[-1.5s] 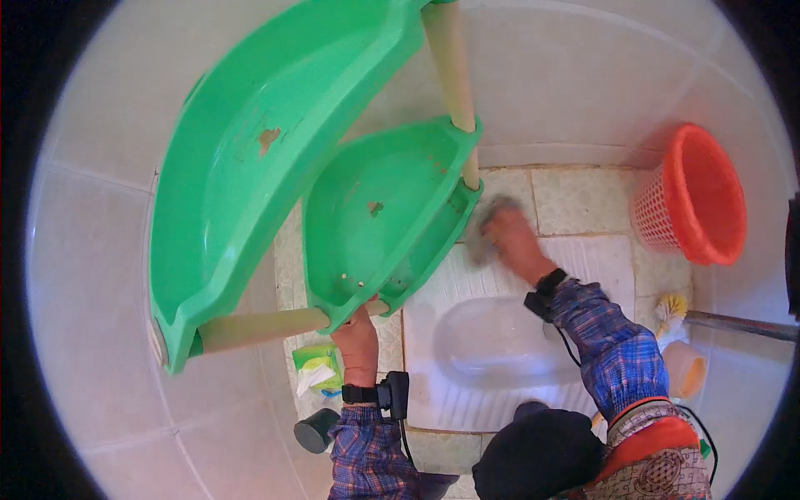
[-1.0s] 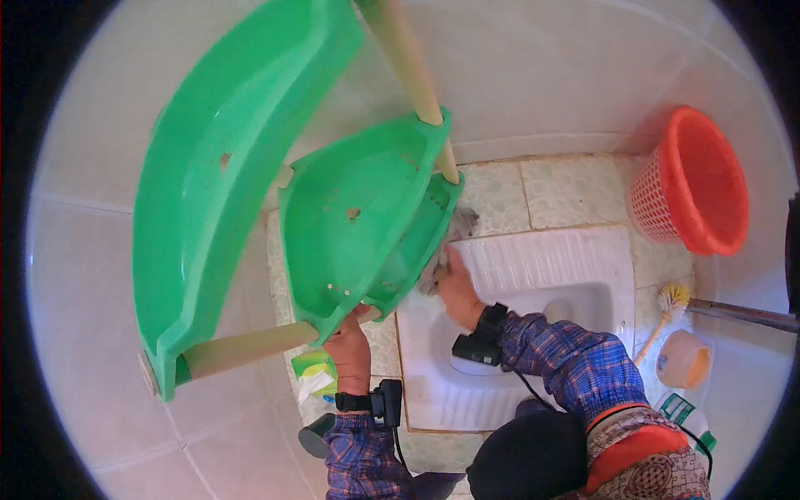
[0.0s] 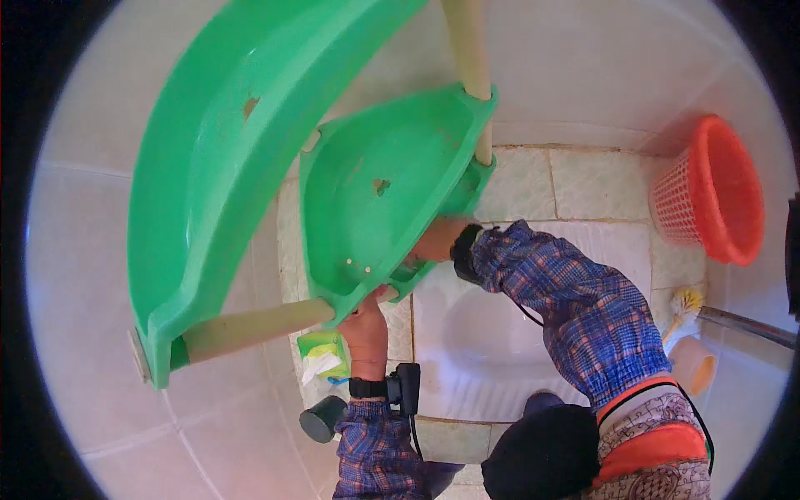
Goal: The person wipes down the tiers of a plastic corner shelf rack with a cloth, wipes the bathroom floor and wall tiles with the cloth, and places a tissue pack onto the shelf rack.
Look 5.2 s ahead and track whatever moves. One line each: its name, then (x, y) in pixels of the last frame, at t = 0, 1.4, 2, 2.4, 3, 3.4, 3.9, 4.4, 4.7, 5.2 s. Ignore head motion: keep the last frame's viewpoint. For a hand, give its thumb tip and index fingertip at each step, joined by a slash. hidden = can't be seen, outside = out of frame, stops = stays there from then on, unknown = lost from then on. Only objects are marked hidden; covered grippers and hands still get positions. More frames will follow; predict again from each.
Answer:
green plastic corner shelf rack: (356, 181) (367, 173) (509, 126) (574, 138) stops
grey cleaning cloth: hidden hidden hidden (484, 321) (330, 178) (283, 251) (308, 195) (277, 215) (199, 200) (274, 203)
left hand: (359, 284)/(372, 287) (365, 281)/(375, 283) (466, 237)/(451, 215) (355, 337)/(338, 319) (119, 450)/(86, 427) unknown
right hand: (398, 252)/(385, 240) (395, 258)/(395, 251) (531, 173)/(525, 147) (490, 312)/(481, 293) (332, 196)/(327, 186) (289, 242)/(278, 243) (284, 215)/(281, 210) (280, 230)/(275, 224) (210, 216)/(203, 206) (279, 215)/(270, 204)

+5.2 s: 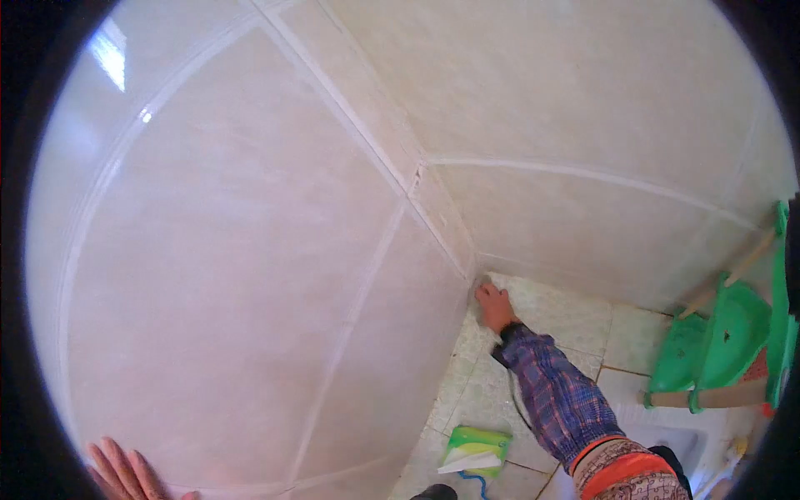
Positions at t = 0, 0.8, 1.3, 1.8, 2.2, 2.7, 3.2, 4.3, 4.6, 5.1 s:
grey cleaning cloth: (482, 289) (464, 82) (484, 250) (455, 313) (501, 277) (467, 325) (490, 383) (521, 296) (528, 407) (496, 300)
right hand: (482, 304)/(477, 288) (484, 116)/(452, 72) (496, 263)/(487, 256) (444, 331)/(446, 313) (489, 297)/(481, 289) (466, 346)/(461, 344) (472, 379)/(465, 367) (528, 309)/(516, 305) (536, 412)/(532, 419) (506, 311)/(500, 304)

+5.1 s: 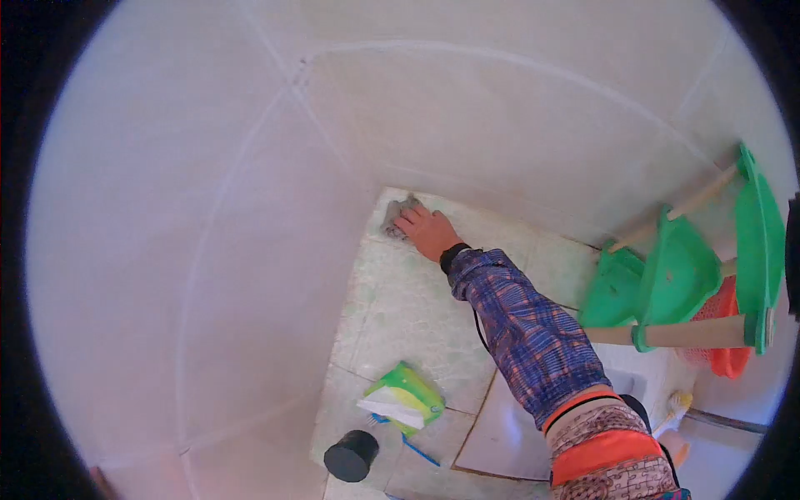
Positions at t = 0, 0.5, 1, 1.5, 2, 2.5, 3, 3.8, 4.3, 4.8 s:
grey cleaning cloth: (399, 216) (539, 238) (416, 227) (559, 223) (416, 199) (350, 340) (366, 361) (436, 260) (453, 305) (551, 409)
right hand: (409, 229)/(403, 221) (534, 242)/(535, 234) (421, 240)/(417, 234) (555, 223)/(573, 225) (423, 212)/(423, 194) (358, 342)/(349, 338) (359, 363)/(361, 358) (441, 271)/(432, 265) (460, 324)/(450, 325) (555, 411)/(558, 404)

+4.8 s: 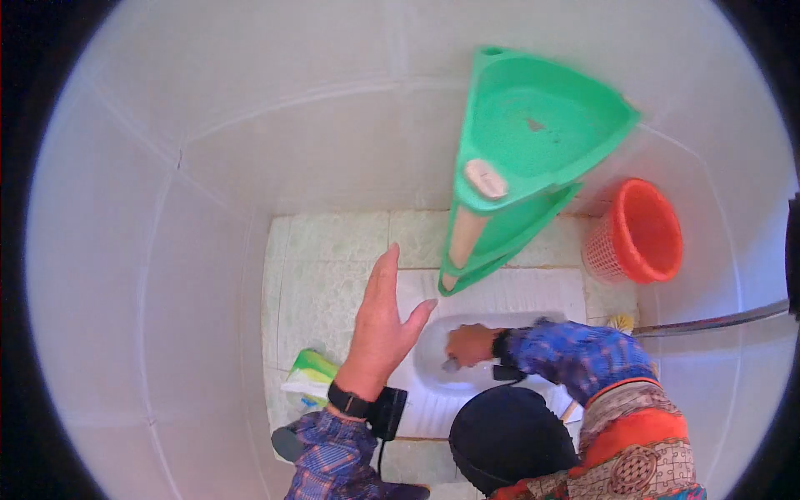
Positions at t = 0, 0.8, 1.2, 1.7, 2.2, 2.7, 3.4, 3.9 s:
green plastic corner shelf rack: (519, 175) (391, 231) (289, 270) (259, 266) (298, 256) stops
grey cleaning cloth: (451, 361) (520, 283) (519, 250) (493, 259) (477, 260) (477, 265) (481, 280) (463, 271)
left hand: (428, 303)/(395, 249) (324, 305)/(320, 294) (249, 330)/(240, 316) (228, 330)/(215, 318) (391, 367)/(394, 360) (550, 342)/(530, 338) (532, 349)/(519, 340) (487, 381)/(485, 376)
right hand: (454, 361)/(459, 355) (533, 299)/(507, 282) (527, 249)/(515, 240) (523, 258)/(505, 247) (518, 260)/(502, 250) (520, 263)/(511, 251) (517, 270)/(506, 262) (496, 262)/(483, 256)

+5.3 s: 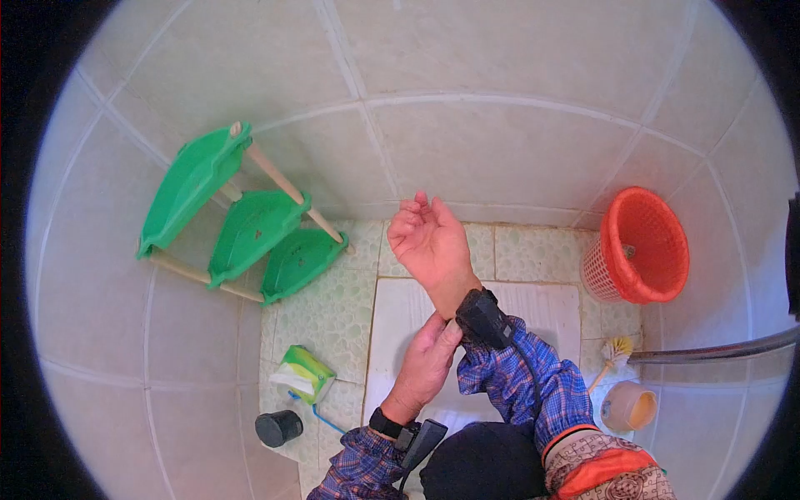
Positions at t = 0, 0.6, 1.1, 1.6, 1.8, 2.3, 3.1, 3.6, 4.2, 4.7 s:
green and yellow tissue pack: (302, 374) (302, 374) (302, 374) (302, 374) (302, 374) (301, 367) (129, 193) (174, 184) (166, 196) (166, 191)
left hand: (453, 321)/(467, 305) (451, 325)/(467, 311) (454, 337)/(467, 313) (302, 390)/(298, 384) (309, 398)/(298, 397) (330, 374)/(299, 384) (132, 231)/(127, 209) (153, 219)/(133, 207) (160, 238)/(137, 228) (161, 219)/(133, 223)
right hand: (435, 198)/(417, 198) (421, 215)/(407, 216) (428, 217)/(421, 218) (497, 258)/(495, 261) (516, 258)/(515, 258) (515, 264)/(513, 262) stops

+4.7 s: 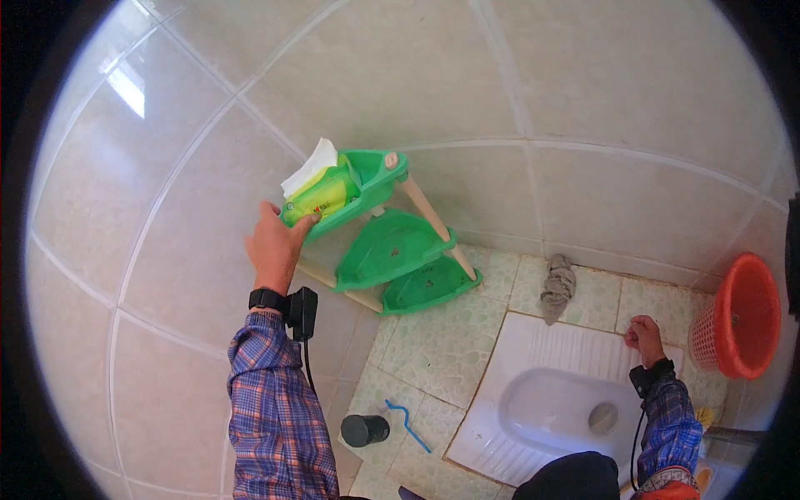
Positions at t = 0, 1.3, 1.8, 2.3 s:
grey cleaning cloth: (558, 289) (459, 274) (403, 246) (395, 264)
left hand: (312, 218)/(276, 214) (345, 324)/(319, 296) (356, 289)/(358, 286) (355, 289)/(354, 281)
right hand: (635, 324)/(633, 322) (463, 274)/(454, 252) (389, 230)/(392, 219) (362, 248)/(369, 239)

